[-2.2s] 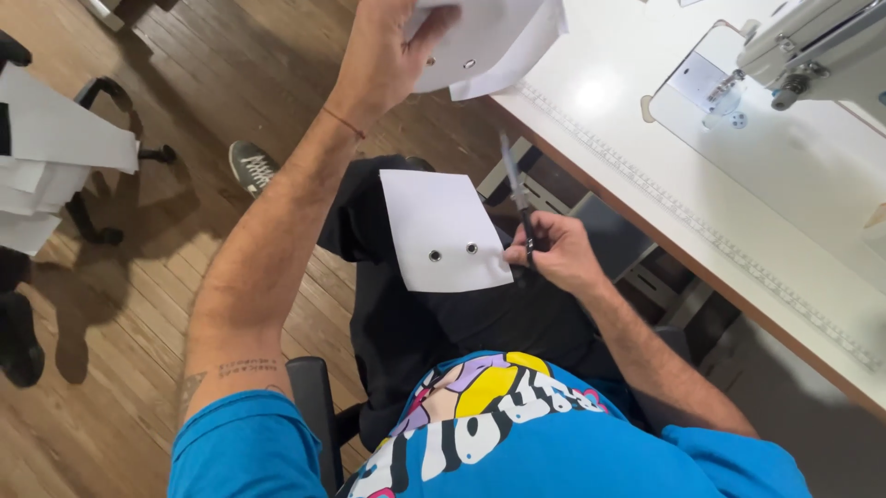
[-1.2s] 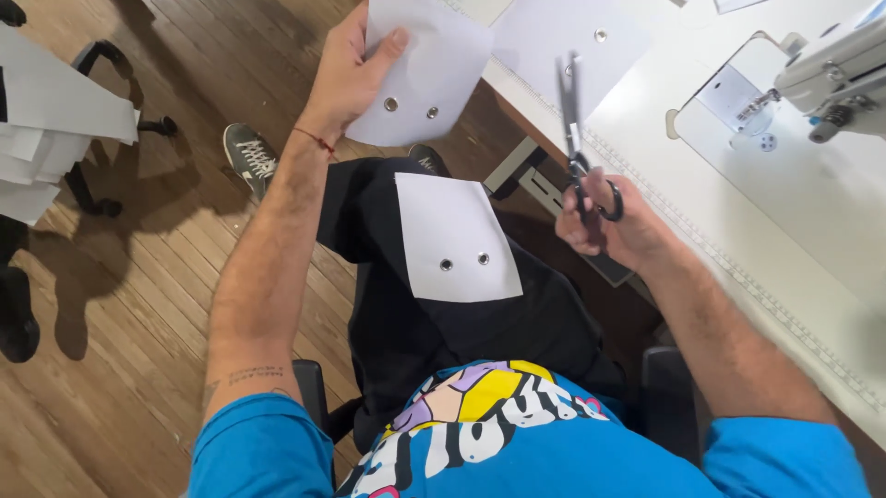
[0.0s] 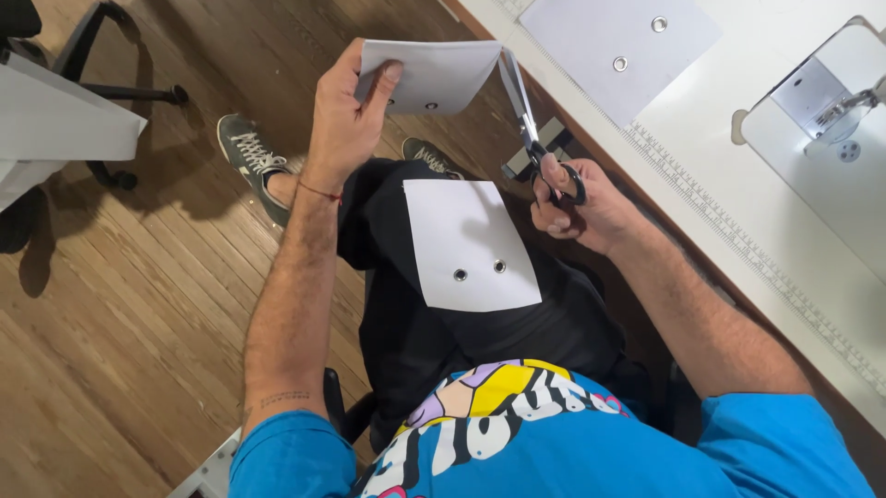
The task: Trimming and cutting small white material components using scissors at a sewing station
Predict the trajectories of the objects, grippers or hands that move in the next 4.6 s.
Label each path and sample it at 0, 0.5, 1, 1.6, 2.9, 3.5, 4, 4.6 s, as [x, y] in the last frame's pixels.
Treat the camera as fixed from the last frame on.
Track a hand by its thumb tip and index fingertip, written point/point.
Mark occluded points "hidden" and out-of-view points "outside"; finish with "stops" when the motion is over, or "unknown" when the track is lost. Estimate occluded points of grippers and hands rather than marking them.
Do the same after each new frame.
black-handled scissors: [534, 142] [532, 145] [547, 156] [490, 149] [647, 143] [603, 73] [597, 80] outside
white fabric piece with two eyelets: [426, 75] [427, 84] [368, 140] [412, 250] [491, 252] stops
left hand: [395, 66]/[400, 61] [394, 68]/[402, 68] [312, 104]/[311, 71] [386, 245]/[347, 232] [488, 75]/[467, 90] [520, 54]/[518, 69] [513, 56]/[511, 65] [586, 23]/outside
right hand: [549, 163]/[547, 203] [536, 165]/[565, 203] [520, 207]/[539, 207] [458, 211]/[478, 194] [642, 171]/[635, 206] [604, 99]/[661, 130] [592, 114]/[642, 135] [707, 15]/[727, 58]

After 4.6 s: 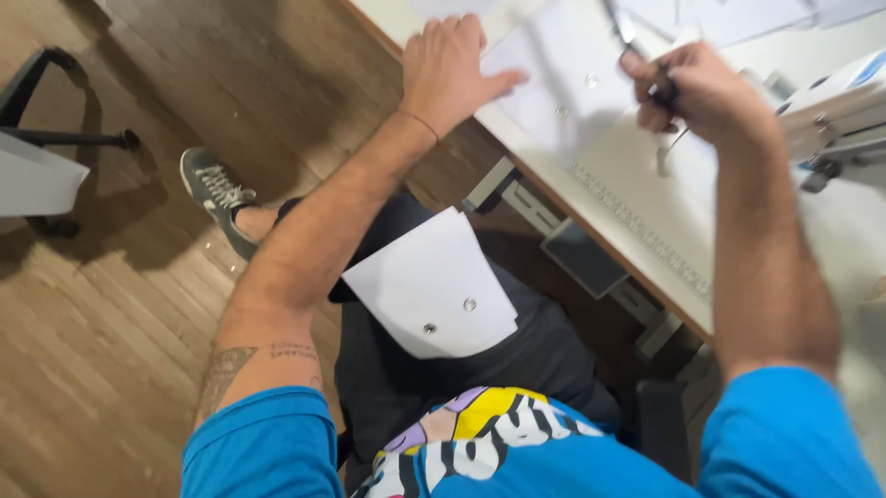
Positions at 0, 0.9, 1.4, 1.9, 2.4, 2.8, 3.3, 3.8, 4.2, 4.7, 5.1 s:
black-handled scissors: [637, 48] [600, 95] [597, 91] [596, 84] [608, 72] [687, 46] [745, 37] [744, 44] [617, 134] [588, 149] [584, 152]
white fabric piece with two eyelets: [556, 76] [503, 102] [503, 104] [502, 101] [392, 208] [436, 316] stops
white fabric piece with two eyelets: hidden hidden hidden hidden hidden [652, 7] [652, 7] [557, 84] [496, 142] [490, 148] [493, 152]
white fabric piece with two eyelets: hidden hidden hidden hidden hidden hidden outside [657, 11] [653, 74] stops
left hand: [521, 75]/[478, 48] [456, 62]/[456, 53] [458, 64]/[458, 54] [454, 62]/[453, 51] [337, 183]/[329, 175] [428, 268]/[369, 241] [642, 67]/[655, 21] [573, 55]/[556, 70] [520, 81]/[514, 78] [509, 80]/[505, 92] [515, 86]/[510, 95]
right hand: [622, 70]/[643, 104] [591, 92]/[616, 137] [586, 96]/[616, 141] [591, 89]/[615, 129] [595, 89]/[620, 127] [660, 42]/[653, 93] [704, 61]/[670, 89] [705, 61]/[678, 81] [620, 164]/[626, 196] [583, 172]/[614, 211] [573, 174]/[609, 211]

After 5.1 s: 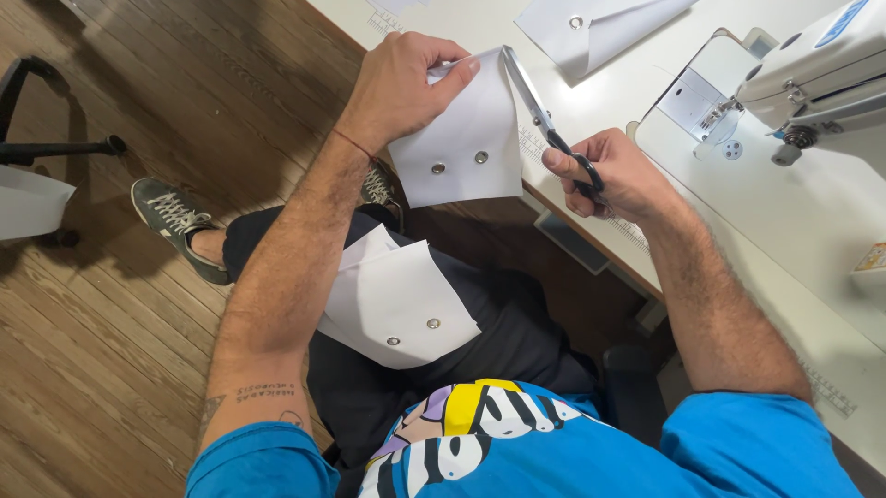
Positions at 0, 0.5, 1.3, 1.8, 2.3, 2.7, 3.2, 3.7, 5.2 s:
black-handled scissors: [550, 130] [554, 121] [731, 111] outside outside outside outside [488, 285] [719, 132]
white fabric piece with two eyelets: [460, 136] [458, 137] [494, 226] [346, 492] outside outside outside [386, 347] [425, 337]
white fabric piece with two eyelets: [595, 28] [595, 28] [595, 28] [595, 28] [595, 28] [595, 28] [595, 28] [595, 28] [627, 71]
left hand: [472, 64]/[470, 73] [468, 65]/[466, 75] [447, 352]/[441, 260] outside outside outside outside [290, 366]/[296, 337] [619, 135]/[603, 126]
right hand: [540, 155]/[581, 191] [546, 144]/[576, 182] [571, 169]/[613, 152] outside outside outside outside/[492, 464] [432, 330]/[447, 314] [670, 112]/[690, 110]

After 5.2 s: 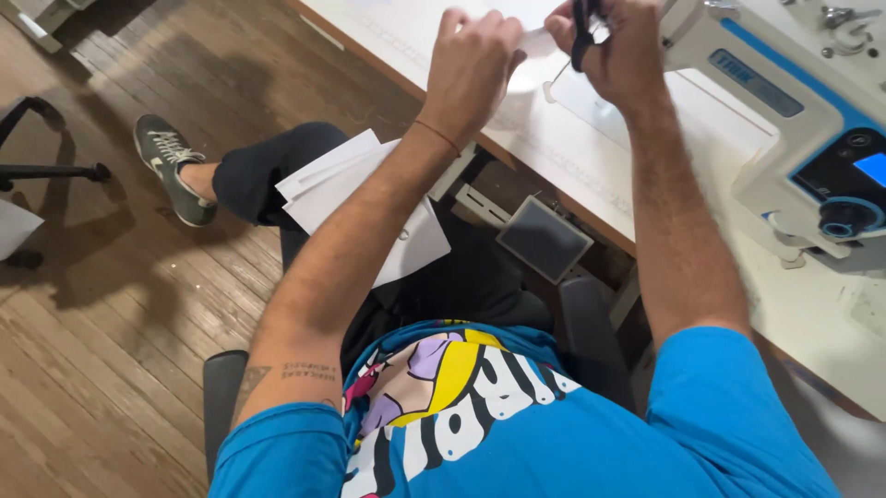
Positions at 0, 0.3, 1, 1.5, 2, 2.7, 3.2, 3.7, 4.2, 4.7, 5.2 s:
black-handled scissors: [583, 25] [645, 80] [515, 133] [529, 110] [609, 137] [517, 276] [468, 276] [461, 268] [455, 265] [492, 234] [510, 253]
white fabric piece with two eyelets: [537, 41] [458, 75] [424, 82] [419, 87] [415, 169] [445, 214] [347, 264] [364, 278] [371, 274] [344, 262] [394, 222]
left hand: [526, 55]/[514, 48] [445, 46]/[438, 17] [412, 44]/[407, 42] [402, 54]/[403, 35] [384, 185]/[380, 146] [397, 244]/[386, 213] [314, 235]/[305, 224] [344, 242]/[342, 233] [350, 252]/[351, 239] [297, 238]/[285, 225] [417, 283]/[385, 212]
right hand: [550, 14]/[561, 11] [611, 79]/[593, 126] [531, 129]/[541, 187] [539, 103]/[532, 163] [496, 161]/[503, 141] [401, 291]/[398, 262] [461, 315]/[476, 358] [460, 298]/[480, 358] [451, 293]/[479, 357] [480, 255]/[477, 308] [438, 301]/[427, 248]

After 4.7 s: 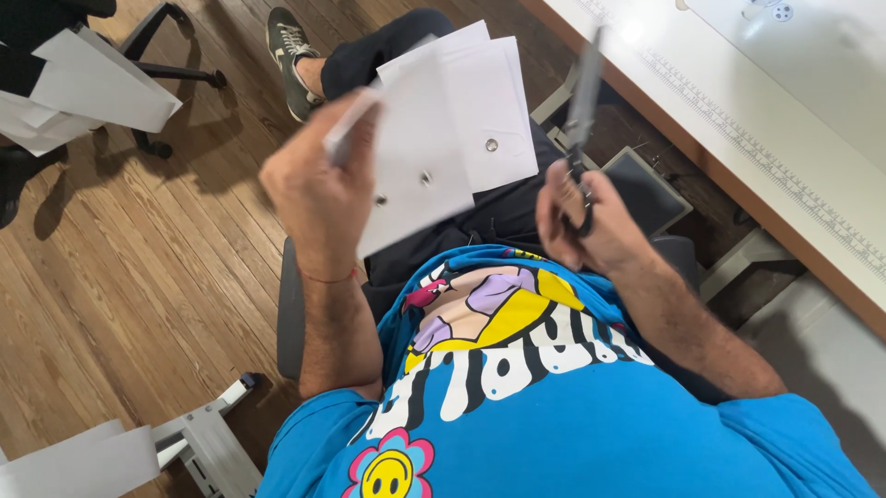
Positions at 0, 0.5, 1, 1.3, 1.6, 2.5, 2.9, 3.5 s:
black-handled scissors: [576, 149] [592, 173] [768, 145] [740, 132] [713, 119] [638, 83] [620, 80] [652, 116]
white fabric piece with two eyelets: [413, 149] [470, 116] [639, 208] [584, 175] [629, 188] [496, 126] [491, 144] [516, 178]
left hand: [370, 113]/[361, 101] [483, 175]/[462, 101] [488, 142]/[483, 141] [523, 130]/[510, 134] [351, 142]/[344, 119] [439, 126]/[418, 115] [466, 156]/[457, 128] [556, 21]/outside
right hand: [557, 170]/[543, 231] [503, 215]/[501, 159] [681, 167]/[714, 139] [516, 59]/[534, 26] [574, 78]/[591, 52] [537, 93]/[551, 89] [524, 104]/[542, 64] [584, 158]/[597, 145]

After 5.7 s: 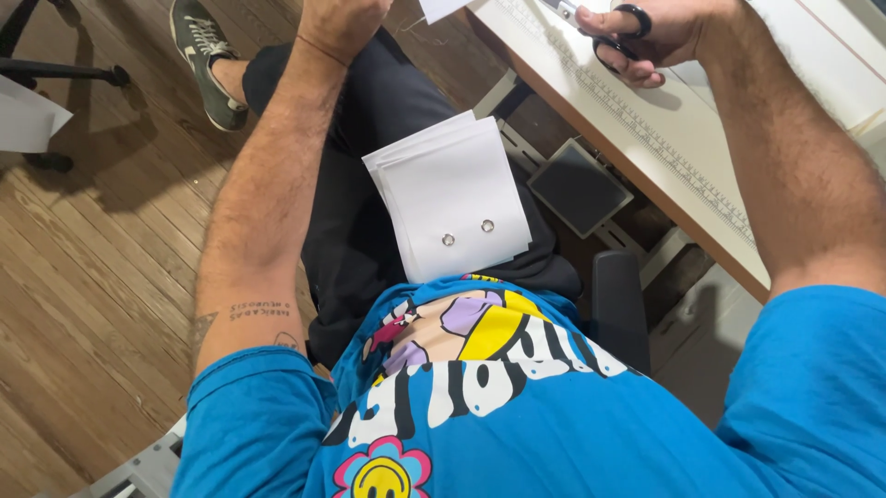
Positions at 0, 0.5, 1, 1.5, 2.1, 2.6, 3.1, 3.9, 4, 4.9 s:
black-handled scissors: [588, 24] [590, 21] [604, 40] [549, 104] [499, 252] [491, 269] [470, 284] [450, 262] [449, 259] [648, 132]
white fabric piece with two eyelets: hidden hidden hidden [286, 242] [204, 298] [287, 320] [335, 323] [358, 301] [362, 301] [514, 144]
right hand: [580, 18]/[628, 65] [577, 19]/[626, 57] [579, 76]/[586, 110] [527, 162]/[546, 168] [539, 312]/[549, 296] [521, 330]/[512, 309] [506, 346]/[515, 364] [466, 325]/[491, 345] [464, 322]/[490, 343] [529, 141]/[554, 127]

